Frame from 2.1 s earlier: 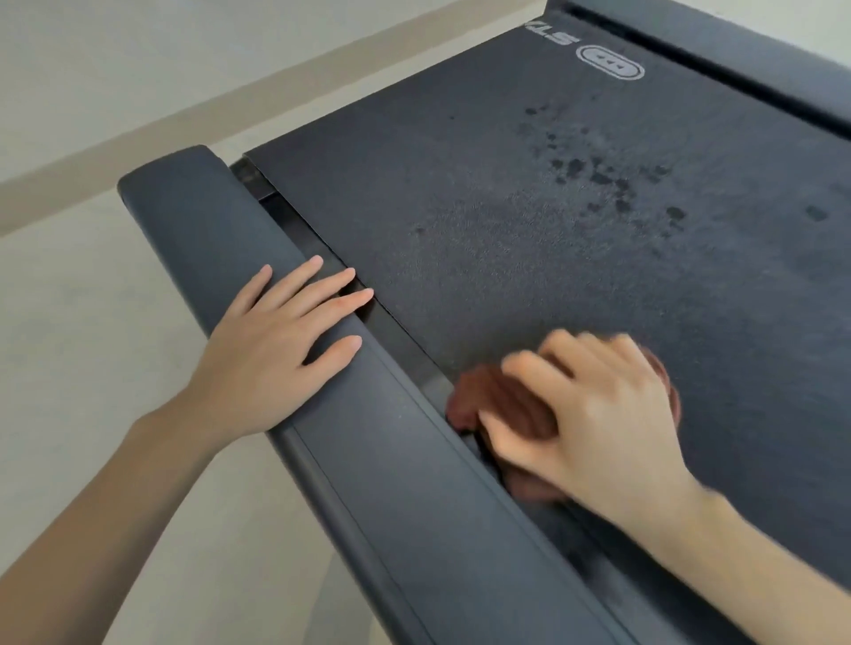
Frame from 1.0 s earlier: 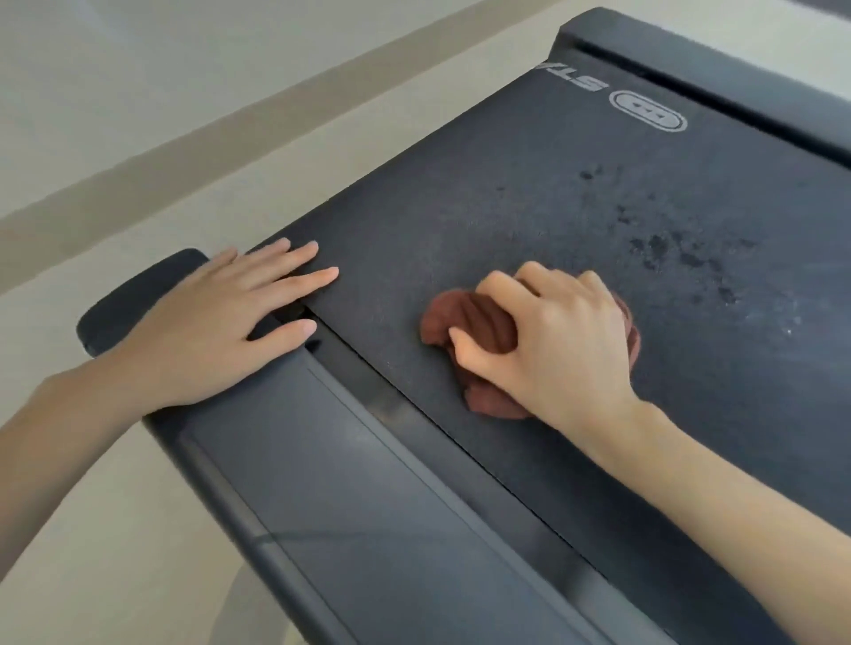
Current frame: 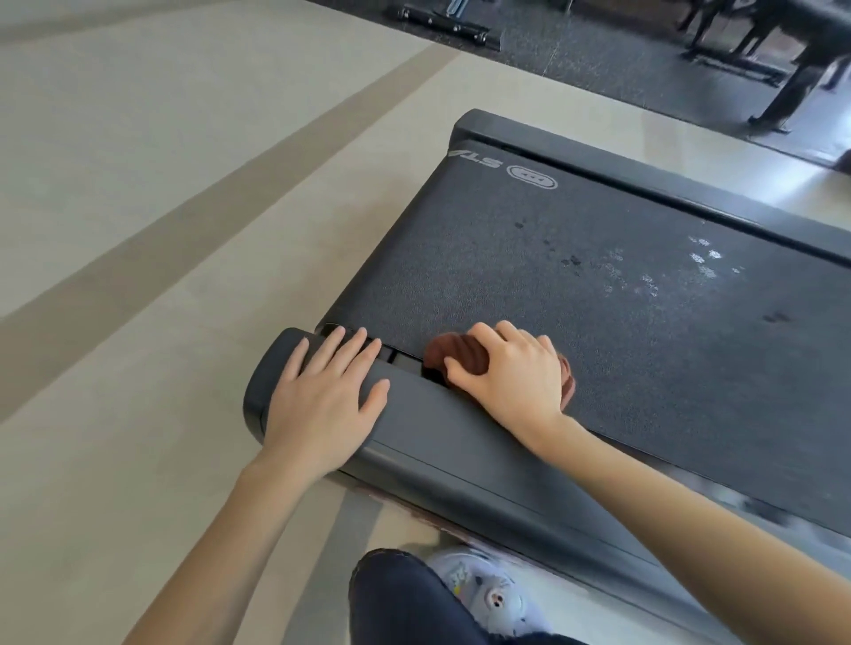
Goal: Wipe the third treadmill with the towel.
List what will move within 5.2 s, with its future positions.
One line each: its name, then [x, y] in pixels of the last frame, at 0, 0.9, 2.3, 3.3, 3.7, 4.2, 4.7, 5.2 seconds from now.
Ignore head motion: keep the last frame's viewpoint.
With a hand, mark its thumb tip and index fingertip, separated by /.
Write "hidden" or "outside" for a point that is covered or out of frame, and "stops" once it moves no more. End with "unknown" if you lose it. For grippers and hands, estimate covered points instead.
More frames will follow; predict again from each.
reddish-brown towel: [495, 370] [447, 226] [444, 325] [480, 335] [488, 236] [454, 321] [415, 266] [433, 315]
left hand: [384, 379]/[374, 345] [363, 340]/[358, 307] [368, 346]/[370, 317] [419, 293]/[422, 261] [423, 285]/[427, 250] [373, 293]/[387, 267] [355, 287]/[379, 274] [368, 316]/[386, 289]
right hand: [450, 359]/[477, 359] [412, 207]/[430, 205] [420, 292]/[444, 302] [446, 311]/[466, 313] [459, 206]/[478, 206] [414, 296]/[434, 300] [389, 245]/[414, 252] [411, 283]/[437, 298]

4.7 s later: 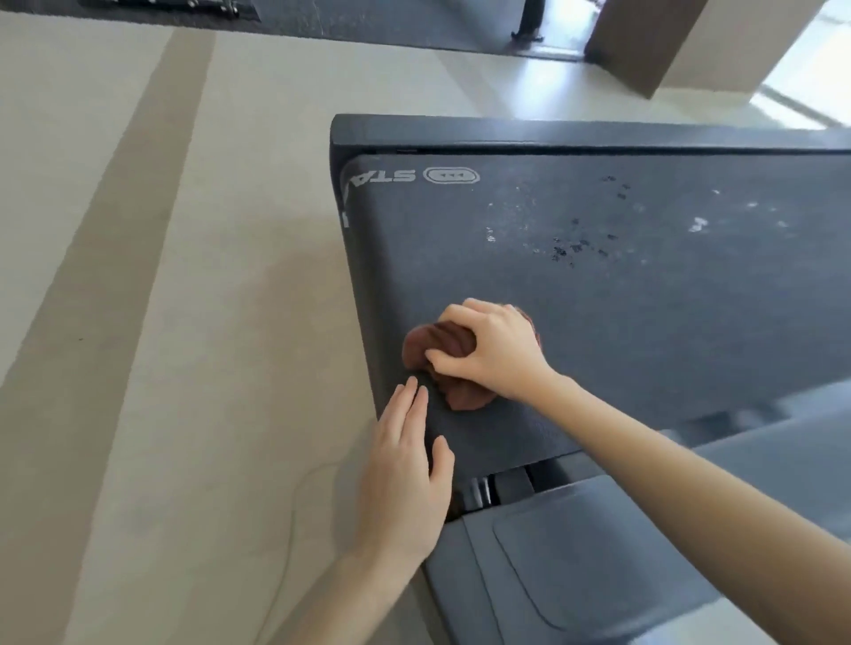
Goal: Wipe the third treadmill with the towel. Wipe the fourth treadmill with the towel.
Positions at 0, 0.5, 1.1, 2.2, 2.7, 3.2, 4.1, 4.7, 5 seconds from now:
reddish-brown towel: [465, 356] [529, 403] [494, 383] hidden hidden hidden hidden hidden hidden
left hand: [441, 432]/[426, 386] [475, 453]/[446, 399] [366, 492]/[363, 433] unknown
right hand: [426, 351]/[441, 336] [481, 381]/[509, 378] [447, 361]/[472, 361] unknown

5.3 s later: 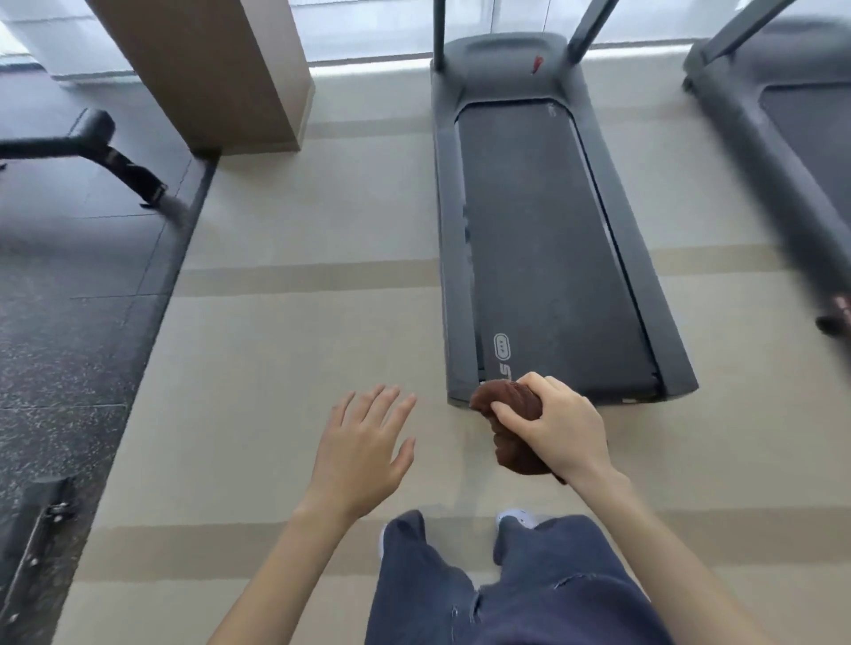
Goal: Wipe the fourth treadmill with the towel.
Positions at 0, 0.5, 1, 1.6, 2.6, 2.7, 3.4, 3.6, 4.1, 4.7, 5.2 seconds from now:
reddish-brown towel: [521, 426] [464, 410] [515, 307] [495, 278] [485, 336] [487, 343] [464, 353] [496, 360] [498, 358] [520, 362] [568, 372]
left hand: [406, 437]/[403, 407] [377, 376]/[386, 356] [447, 273]/[457, 268] [471, 228]/[488, 231] [469, 295]/[482, 296] [470, 303]/[482, 303] [474, 327]/[485, 327] [478, 325]/[490, 325] [502, 327]/[515, 326] [502, 326]/[515, 325] [505, 339]/[517, 334]
right hand: [499, 406]/[515, 406] [445, 382]/[464, 386] [507, 282]/[519, 291] [503, 255]/[511, 273] [497, 324]/[496, 335] [498, 330]/[499, 341] [467, 342]/[473, 346] [500, 348]/[506, 354] [501, 346]/[507, 352] [522, 350]/[528, 356] [572, 357]/[578, 366]

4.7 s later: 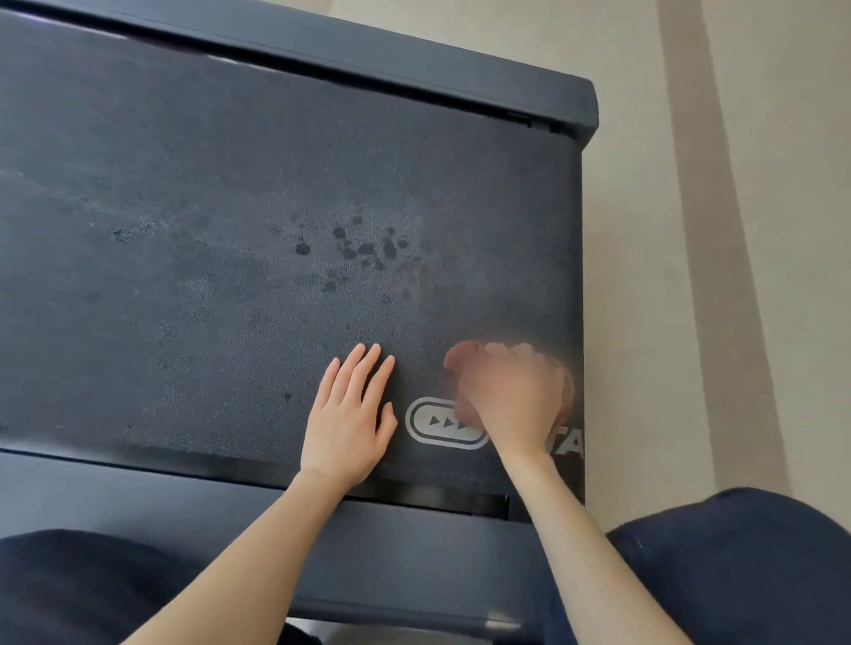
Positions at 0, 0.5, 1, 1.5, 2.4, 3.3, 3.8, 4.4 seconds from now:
reddish-brown towel: [505, 386] [539, 278] [521, 409] [513, 269] [421, 375] [386, 407] [373, 357] [412, 404]
left hand: [384, 402]/[382, 362] [425, 405]/[409, 362] [426, 409]/[409, 365] [424, 407]/[409, 363] [244, 378]/[239, 340] [251, 383]/[249, 338] stops
right hand: [472, 369]/[491, 357] [507, 257]/[524, 253] [487, 389]/[505, 377] [481, 246]/[489, 232] [398, 379]/[402, 333] [354, 422]/[376, 362] [345, 350]/[349, 333] [383, 405]/[391, 378]

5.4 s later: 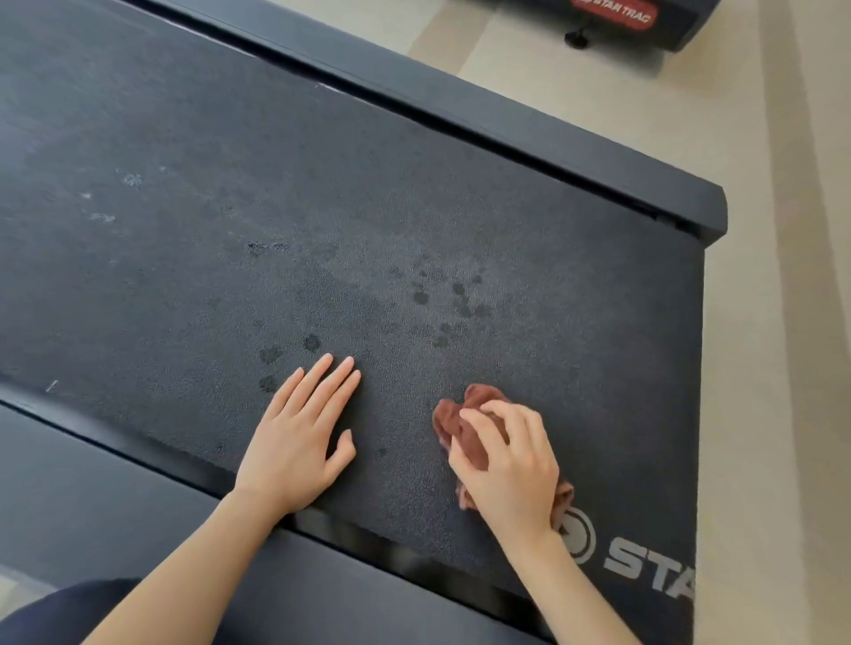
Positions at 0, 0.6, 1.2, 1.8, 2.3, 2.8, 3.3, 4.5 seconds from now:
reddish-brown towel: [495, 452] [475, 276] [440, 404] [444, 455] [407, 349] [399, 377] [401, 286] [339, 243]
left hand: [349, 428]/[353, 375] [348, 429]/[354, 374] [349, 429]/[355, 374] [308, 435]/[334, 381] [223, 365]/[229, 312] [223, 364]/[230, 313] [224, 342]/[237, 297] [222, 342]/[235, 299]
right hand: [463, 437]/[466, 421] [452, 259]/[459, 253] [406, 383]/[413, 371] [411, 447]/[424, 425] [361, 321]/[382, 314] [370, 368]/[362, 337] [367, 264]/[374, 250] [298, 220]/[314, 211]

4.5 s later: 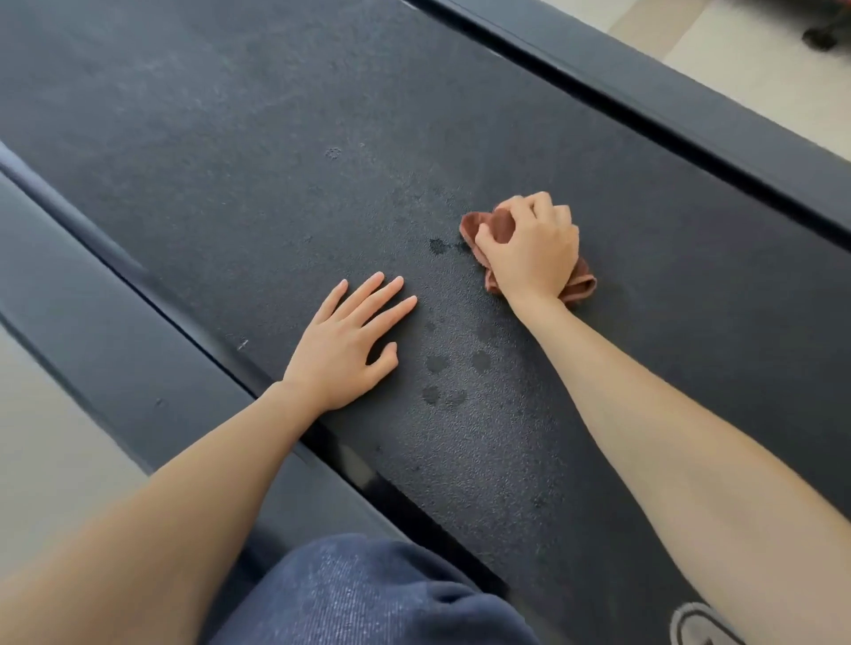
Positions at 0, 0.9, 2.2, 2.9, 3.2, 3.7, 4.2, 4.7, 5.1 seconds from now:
reddish-brown towel: [521, 255] [477, 474] [439, 204] [479, 325] [438, 153] [456, 294] [398, 397] [396, 388] [416, 434]
left hand: [392, 339]/[409, 296] [329, 315]/[326, 270] [353, 316]/[335, 269] [353, 317]/[337, 271] [353, 318]/[338, 272] [355, 317]/[336, 271] [254, 342]/[252, 296] [248, 345]/[254, 295] [215, 331]/[227, 298]
right hand: [487, 224]/[503, 216] [423, 447]/[441, 442] [400, 177]/[419, 171] [429, 306]/[445, 300] [397, 130]/[417, 122] [412, 272]/[430, 264] [342, 381]/[358, 369] [345, 385]/[357, 367] [354, 427]/[370, 413]

